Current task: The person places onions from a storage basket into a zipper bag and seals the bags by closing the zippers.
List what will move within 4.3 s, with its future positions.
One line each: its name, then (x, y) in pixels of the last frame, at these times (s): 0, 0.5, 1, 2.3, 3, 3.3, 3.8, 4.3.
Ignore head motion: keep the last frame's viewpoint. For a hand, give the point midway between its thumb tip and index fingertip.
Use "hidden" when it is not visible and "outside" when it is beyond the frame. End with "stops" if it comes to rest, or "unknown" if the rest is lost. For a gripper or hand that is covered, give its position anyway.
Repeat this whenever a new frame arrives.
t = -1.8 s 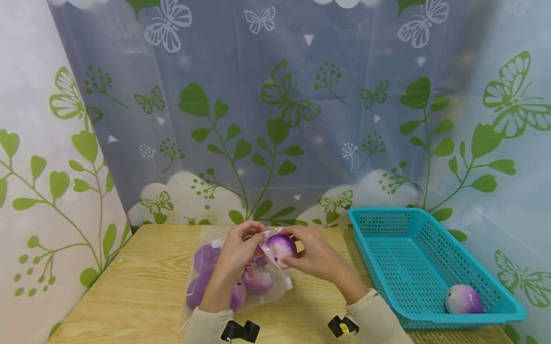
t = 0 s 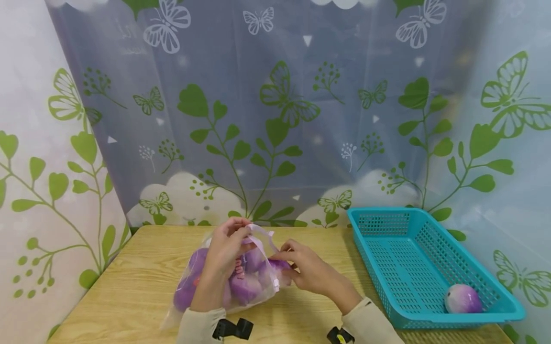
purple and white onion: (278, 272) (284, 283) stops
purple and white onion: (463, 299) (463, 299) (463, 299) (463, 299) (463, 299) (463, 299) (452, 295) (433, 301)
left hand: (254, 224) (252, 224) (254, 224) (260, 232) stops
right hand: (277, 260) (286, 255) (300, 253) (361, 245) (415, 251) (436, 262) (424, 267) (413, 279)

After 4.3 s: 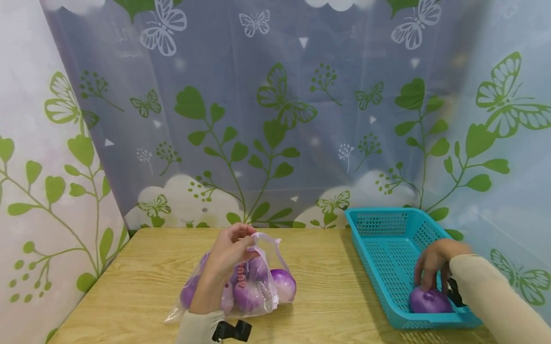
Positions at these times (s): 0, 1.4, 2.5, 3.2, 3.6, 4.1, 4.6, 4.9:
purple and white onion: (282, 286) (282, 286) (282, 286) (282, 286) (282, 286) (278, 278) (278, 275) (278, 273)
purple and white onion: (430, 301) (402, 264) (324, 243) (286, 251) (279, 252) (269, 249) (265, 247) (261, 248)
left hand: (258, 232) (258, 232) (256, 231) (256, 231) (256, 229) (252, 226) stops
right hand: (411, 279) (389, 248) (319, 231) (285, 239) (278, 239) (268, 237) (268, 237) (264, 241)

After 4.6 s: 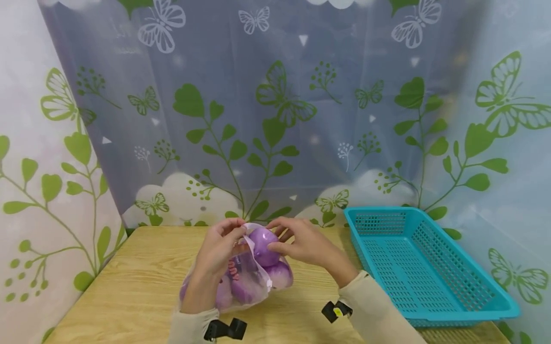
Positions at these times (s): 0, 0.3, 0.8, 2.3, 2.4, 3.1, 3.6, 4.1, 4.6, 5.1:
clear zipper bag: (236, 273) (236, 271) (246, 271) (254, 269) (256, 265) (267, 247) (268, 249) (267, 251) stops
purple and white onion: (278, 275) (278, 272) (282, 275) (276, 279) (276, 273) (275, 240) (262, 233) (255, 260) stops
purple and white onion: (264, 247) (260, 248) (257, 249) (254, 241) (256, 236) (269, 211) (267, 214) (278, 231) (283, 234) (284, 237)
left hand: (249, 223) (249, 223) (244, 219) (235, 217) (232, 216) (241, 225) (227, 216) (222, 215) (227, 216) (236, 216)
right hand: (267, 236) (263, 240) (271, 226) (281, 225) (284, 221) (303, 206) (310, 205) (313, 206) (316, 210) (309, 210)

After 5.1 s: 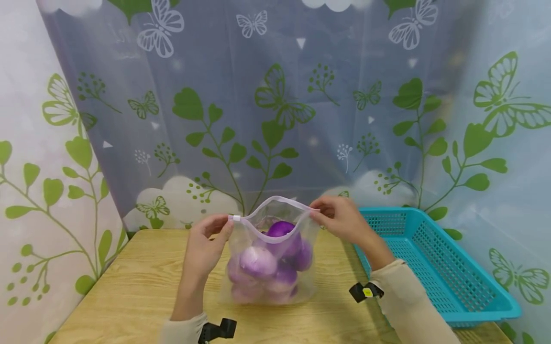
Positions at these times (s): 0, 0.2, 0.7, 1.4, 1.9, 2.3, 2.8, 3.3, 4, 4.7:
clear zipper bag: (270, 255) (270, 255) (273, 257) (272, 262) (273, 266) (274, 267) (275, 269) (280, 263) stops
left hand: (236, 218) (235, 218) (230, 219) (235, 216) (241, 219) (244, 220) (246, 222) (245, 215) (249, 219) (251, 218)
right hand: (308, 211) (309, 213) (320, 212) (258, 214) (249, 219) (247, 222) (254, 222) (264, 216) (253, 221) (255, 220)

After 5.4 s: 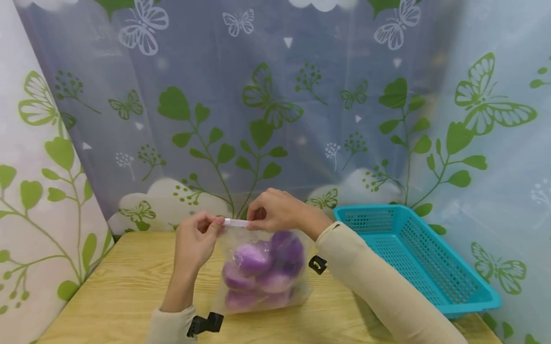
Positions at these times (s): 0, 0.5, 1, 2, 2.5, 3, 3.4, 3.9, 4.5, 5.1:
right hand: (249, 223) (248, 224) (244, 224) (247, 228) (249, 233) (244, 227) (233, 227) (237, 225) stops

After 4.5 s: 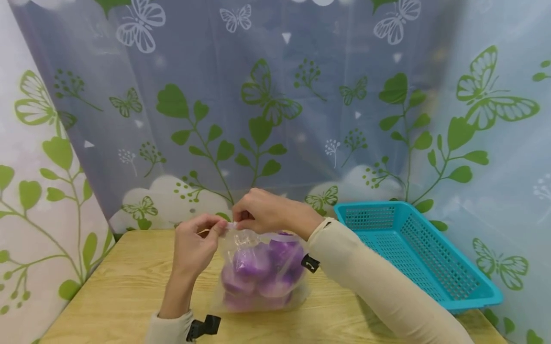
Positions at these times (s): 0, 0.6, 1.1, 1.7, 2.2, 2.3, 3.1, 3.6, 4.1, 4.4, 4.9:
clear zipper bag: (262, 266) (261, 265) (261, 264) (257, 264) (251, 259) (247, 258) (246, 257) (248, 258) (246, 251) (246, 257) (254, 268)
left hand: (229, 221) (228, 223) (228, 221) (224, 219) (215, 220) (209, 221) (203, 217) (222, 239) (227, 237) (226, 233) (234, 243)
right hand: (241, 225) (237, 223) (231, 223) (242, 225) (263, 220) (271, 219) (293, 214) (287, 205) (276, 215) (270, 227) (276, 228)

